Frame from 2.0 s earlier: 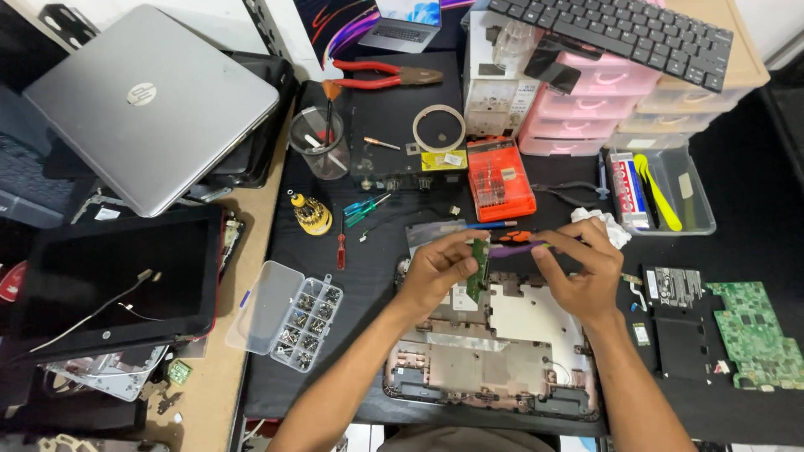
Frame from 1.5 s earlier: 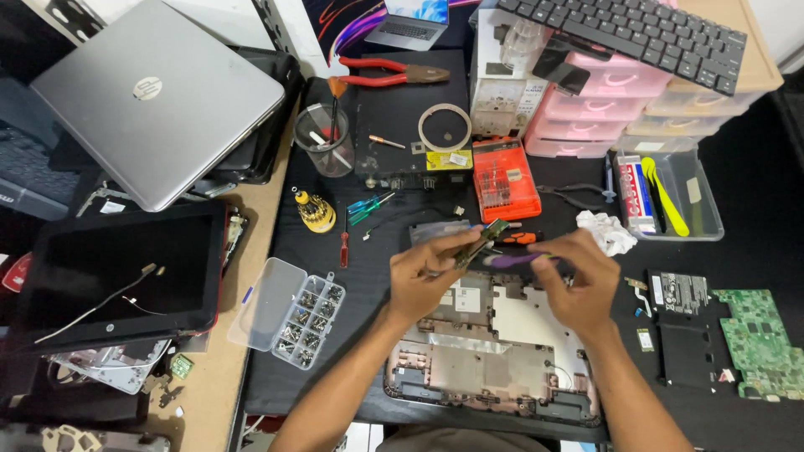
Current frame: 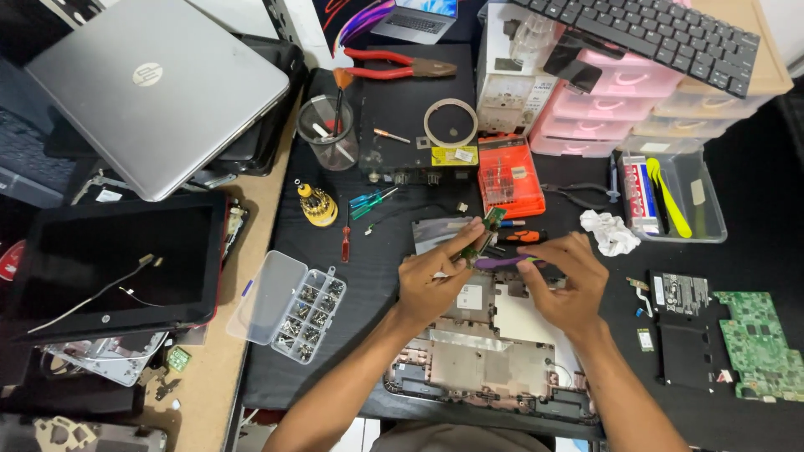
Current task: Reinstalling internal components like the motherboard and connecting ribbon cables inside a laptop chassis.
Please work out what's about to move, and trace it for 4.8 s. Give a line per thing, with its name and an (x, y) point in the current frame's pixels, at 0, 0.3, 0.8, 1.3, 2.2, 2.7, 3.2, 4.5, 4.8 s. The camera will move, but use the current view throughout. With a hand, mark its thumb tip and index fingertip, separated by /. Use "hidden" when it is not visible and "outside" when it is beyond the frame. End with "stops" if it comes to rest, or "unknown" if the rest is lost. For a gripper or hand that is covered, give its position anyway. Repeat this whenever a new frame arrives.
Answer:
small green circuit board: (482, 235) (485, 236) (482, 232) (507, 247) (480, 241) (485, 244) (488, 251) (483, 245) (481, 248)
purple toothbrush: (519, 260) (521, 260) (518, 257) (550, 236) (523, 263) (534, 255) (509, 271) (515, 260) (515, 258)
left hand: (481, 242)/(473, 271) (478, 243)/(472, 273) (473, 246)/(464, 279) (489, 262)/(488, 270) (481, 249)/(466, 237) (484, 252)/(469, 238) (486, 254)/(475, 245) (480, 255)/(471, 243) (476, 252)/(465, 239)
right hand: (515, 257)/(519, 251) (521, 254)/(523, 249) (515, 256)/(520, 250) (520, 249)/(519, 255) (520, 258)/(526, 249) (533, 250)/(544, 243) (505, 267)/(516, 263) (512, 253)/(524, 254) (513, 252)/(525, 251)

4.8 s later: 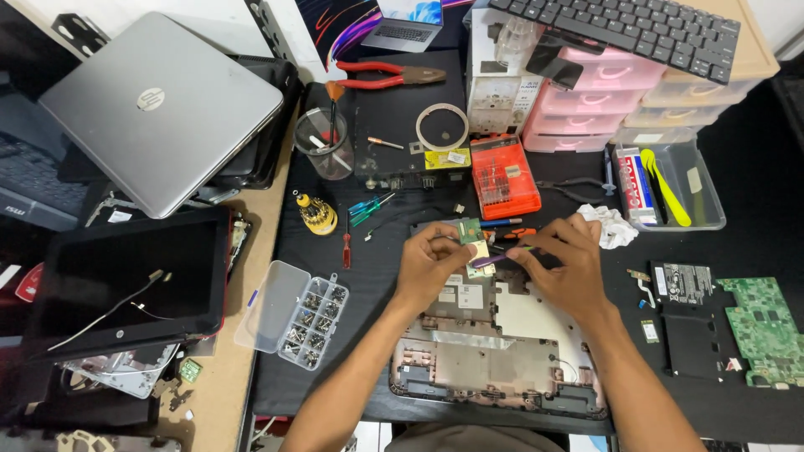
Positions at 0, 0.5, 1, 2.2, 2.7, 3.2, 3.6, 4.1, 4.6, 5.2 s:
small green circuit board: (476, 247) (474, 246) (475, 245) (470, 237) (479, 246) (488, 251) (496, 254) (496, 260) (489, 275) (488, 276)
purple toothbrush: (509, 255) (517, 250) (512, 255) (513, 260) (527, 250) (543, 241) (515, 254) (544, 251) (508, 266) (527, 259)
left hand: (471, 251)/(460, 239) (470, 249)/(459, 239) (470, 250)/(460, 240) (470, 243)/(457, 237) (478, 249)/(466, 243) (490, 262)/(479, 250) (495, 273)/(488, 255) (490, 273)/(491, 256) (495, 284)/(502, 261) (493, 283)/(502, 262)
right hand: (506, 249)/(518, 247) (512, 247)/(525, 243) (506, 252)/(521, 249) (507, 253)/(520, 250) (525, 247)/(538, 241) (536, 237)/(546, 234) (509, 253)/(525, 249) (540, 244)/(554, 243) (505, 260)/(517, 256) (527, 255)/(541, 249)

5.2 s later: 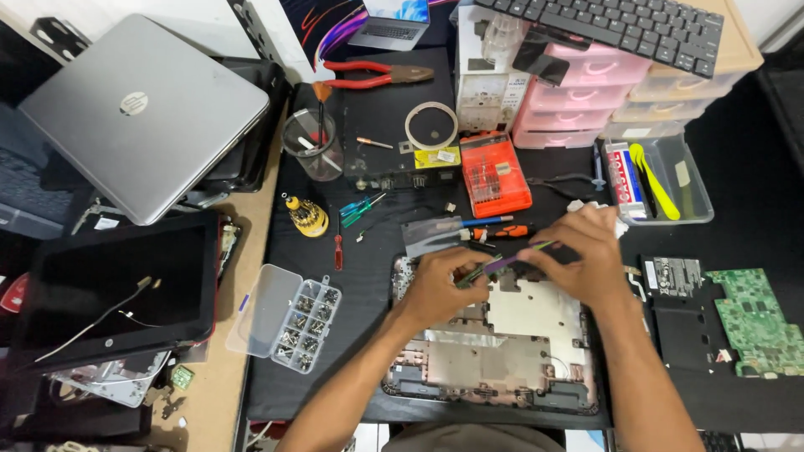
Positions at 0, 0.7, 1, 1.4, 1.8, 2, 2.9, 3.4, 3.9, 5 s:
small green circuit board: (479, 274) (478, 272) (475, 268) (475, 266) (464, 259) (464, 259) (473, 266) (476, 268) (473, 267) (478, 277)
purple toothbrush: (518, 256) (540, 244) (536, 242) (543, 242) (515, 251) (517, 251) (516, 262) (540, 256) (528, 259) (504, 264)
left hand: (484, 281)/(492, 259) (481, 279)/(492, 261) (475, 277)/(488, 257) (474, 275)/(481, 256) (465, 267)/(478, 248) (465, 267)/(476, 248) (473, 274)/(484, 258) (474, 277)/(485, 261) (472, 272)/(481, 255) (481, 281)/(495, 265)
right hand: (517, 252)/(531, 246) (533, 243)/(558, 233) (528, 242)/(554, 233) (527, 241)/(553, 234) (509, 248)/(532, 241) (510, 246)/(532, 241) (508, 258)/(526, 248) (538, 251)/(553, 242) (523, 254)/(537, 243) (501, 260)/(518, 248)

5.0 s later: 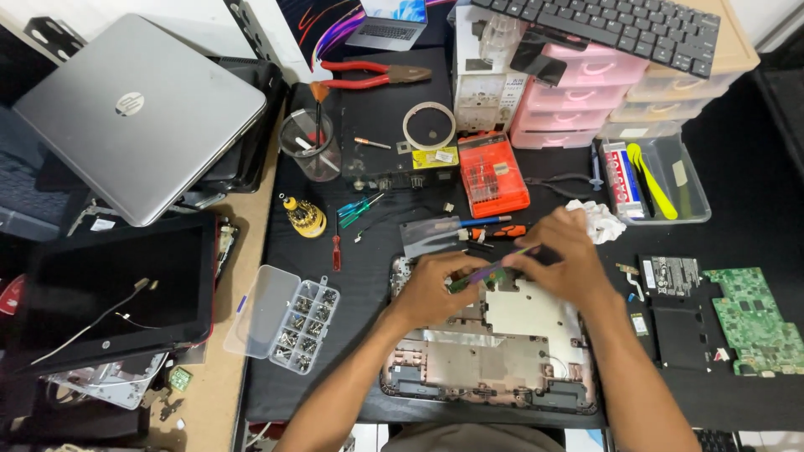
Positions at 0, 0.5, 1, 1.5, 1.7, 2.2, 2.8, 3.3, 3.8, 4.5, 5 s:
small green circuit board: (477, 277) (476, 273) (479, 256) (471, 250) (471, 250) (471, 255) (471, 256) (454, 265) (439, 284) (425, 311) (400, 319)
purple toothbrush: (502, 264) (538, 245) (563, 223) (507, 255) (511, 252) (547, 236) (531, 241) (507, 230) (501, 249) (494, 256) (494, 256)
left hand: (480, 281)/(494, 265) (476, 277)/(488, 261) (479, 270)/(478, 256) (461, 247)/(436, 253) (465, 249)/(436, 258) (475, 254)/(442, 261) (462, 255)/(437, 264) (454, 270)/(433, 254) (429, 280)/(433, 257) (405, 270)/(404, 257) (388, 285)/(390, 251)
right hand: (500, 260)/(517, 248) (534, 243)/(552, 235) (565, 216)/(578, 216) (502, 252)/(520, 244) (505, 249)/(522, 239) (546, 230)/(557, 226) (527, 232)/(540, 231) (515, 233)/(512, 229) (499, 243)/(496, 234) (438, 313)/(433, 290) (408, 322)/(406, 298)

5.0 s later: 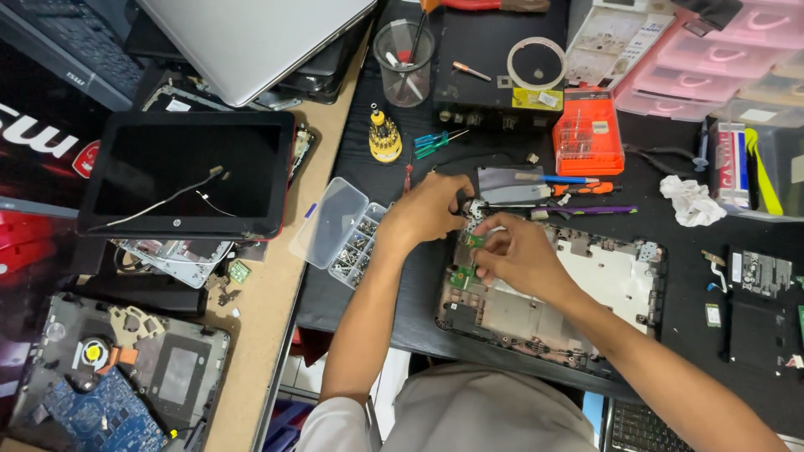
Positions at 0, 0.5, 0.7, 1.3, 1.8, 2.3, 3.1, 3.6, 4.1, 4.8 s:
purple toothbrush: (588, 210) (588, 210) (588, 210) (588, 210) (588, 210) (588, 210) (600, 202) (549, 230) (527, 232) (580, 224)
left hand: (461, 221)/(467, 188) (459, 226)/(464, 186) (457, 222)/(462, 186) (460, 218)/(465, 192) (466, 222)/(467, 188) (470, 240)/(475, 198) (506, 203)/(503, 184) (486, 215)/(479, 197) (457, 259)/(464, 209) (518, 210)/(516, 193)
right hand: (477, 262)/(475, 239) (481, 252)/(479, 234) (475, 250)/(477, 233) (467, 271)/(474, 234) (463, 286)/(468, 234) (585, 239)/(587, 217) (606, 209)/(604, 201) (574, 238)/(576, 247) (541, 240)/(545, 247) (598, 192)/(596, 188)

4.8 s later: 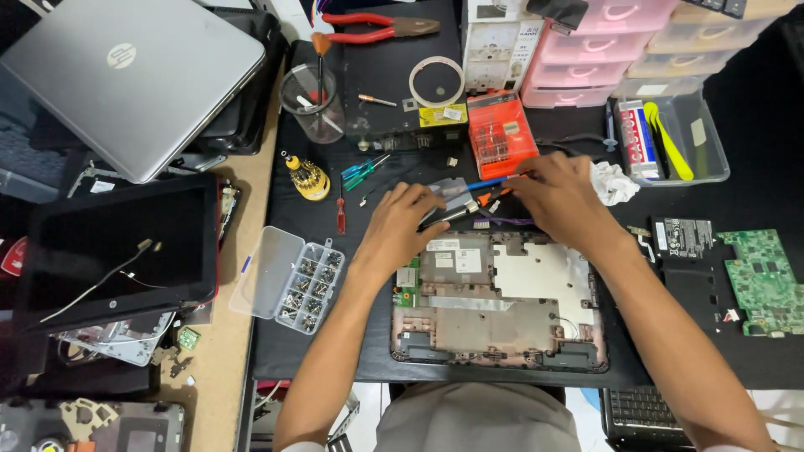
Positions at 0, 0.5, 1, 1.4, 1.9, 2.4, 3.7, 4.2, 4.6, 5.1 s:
orange and black screwdriver: (492, 195) (493, 192) (568, 202) (591, 227) (618, 150) (561, 172) (505, 204) (474, 222) (472, 238) (433, 235)
translucent grey anti-static bag: (450, 198) (450, 205) (443, 177) (514, 208) (526, 132) (515, 136) stops
left hand: (444, 224)/(438, 207) (435, 208)/(439, 202) (417, 186)/(413, 180) (486, 224)/(485, 189) (462, 212)/(466, 186) (416, 188)/(422, 175) (374, 183)/(393, 176) (448, 232)/(455, 213) (341, 236)/(350, 229) (301, 268)/(299, 255)
right hand: (516, 191)/(513, 187) (514, 189)/(517, 186) (521, 212)/(533, 173) (546, 200)/(554, 221) (567, 148)/(553, 156) (526, 181)/(518, 172) (522, 207)/(521, 191) (496, 219)/(492, 202) (490, 231)/(500, 217) (454, 239)/(457, 232)

